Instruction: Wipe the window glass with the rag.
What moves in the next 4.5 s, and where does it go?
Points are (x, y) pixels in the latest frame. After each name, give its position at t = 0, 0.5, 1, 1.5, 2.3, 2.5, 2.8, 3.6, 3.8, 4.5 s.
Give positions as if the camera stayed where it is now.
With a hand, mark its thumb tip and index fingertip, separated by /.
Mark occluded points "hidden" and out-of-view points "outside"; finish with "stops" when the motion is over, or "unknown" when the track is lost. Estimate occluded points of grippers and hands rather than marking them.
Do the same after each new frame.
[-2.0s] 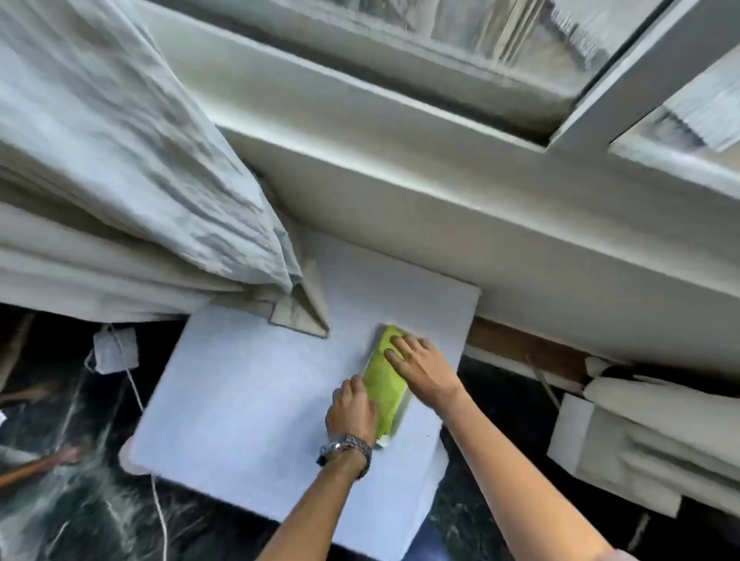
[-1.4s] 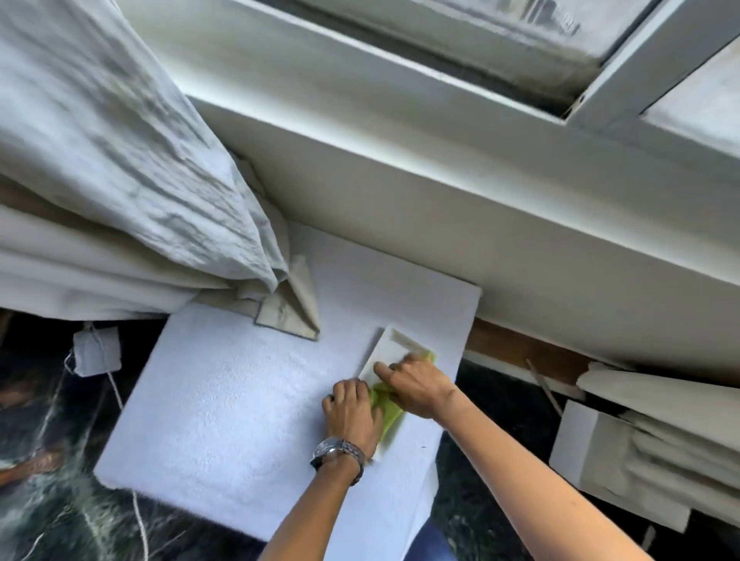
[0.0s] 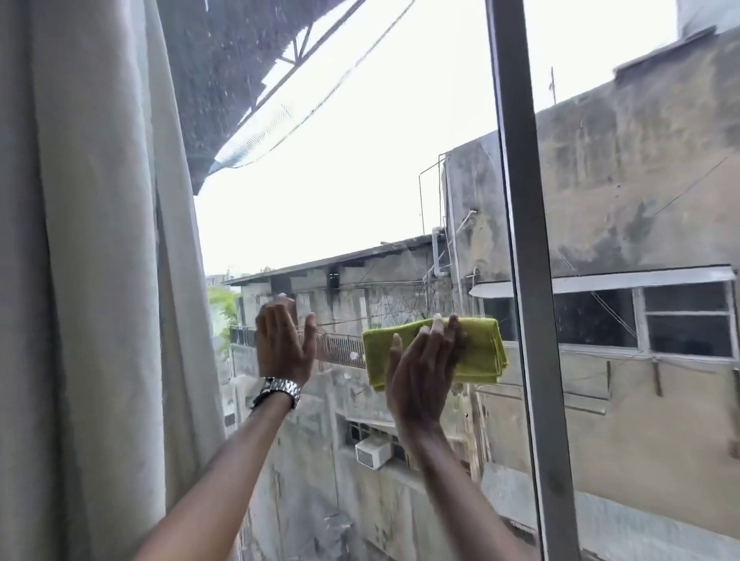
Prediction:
yellow-green folded rag: (434, 352) (442, 341) (401, 344) (400, 303) (410, 345) (368, 315) (472, 389) (427, 300) (386, 396) (409, 380)
left hand: (312, 313)/(292, 308) (294, 308)/(280, 279) (290, 312)/(276, 281) (291, 313)/(278, 282) (292, 312)/(278, 282) (291, 313)/(279, 282) (291, 313)/(277, 283) (293, 330)/(279, 299) stops
right hand: (402, 337)/(425, 339) (392, 312)/(439, 301) (355, 376)/(372, 364) (344, 329)/(362, 323) (371, 363)/(371, 357) (326, 354)/(334, 341) (424, 403)/(438, 385) (376, 339)/(391, 324) (361, 438)/(360, 414) (398, 403)/(391, 393)

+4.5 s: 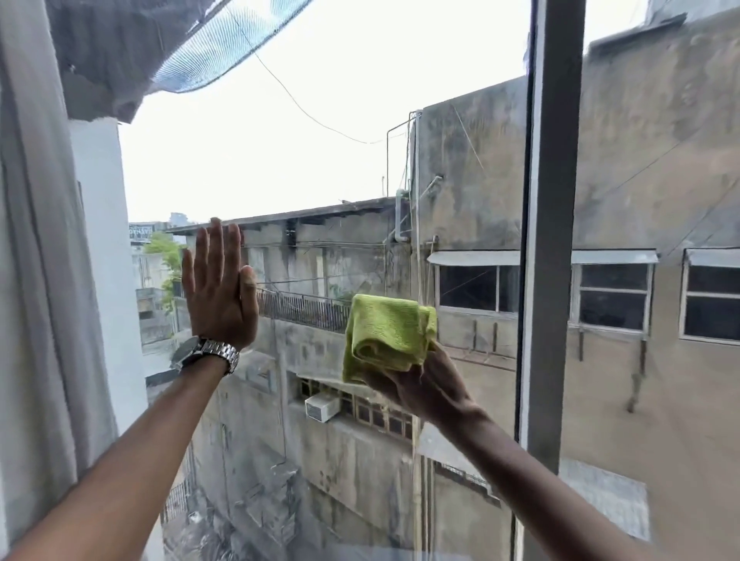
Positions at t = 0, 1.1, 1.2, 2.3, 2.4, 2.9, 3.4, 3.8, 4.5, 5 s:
yellow-green folded rag: (387, 335) (416, 288) (416, 288) (348, 328) (357, 361) (454, 329) (378, 252) (328, 271) (426, 335) (347, 274)
right hand: (373, 362)/(366, 350) (397, 268)/(427, 247) (408, 247)/(433, 245) (285, 367)/(280, 308) (297, 403)/(283, 346) (401, 330)/(420, 268) (316, 245)/(356, 185) (254, 279)/(295, 210) (365, 336)/(400, 272) (308, 261)/(320, 205)

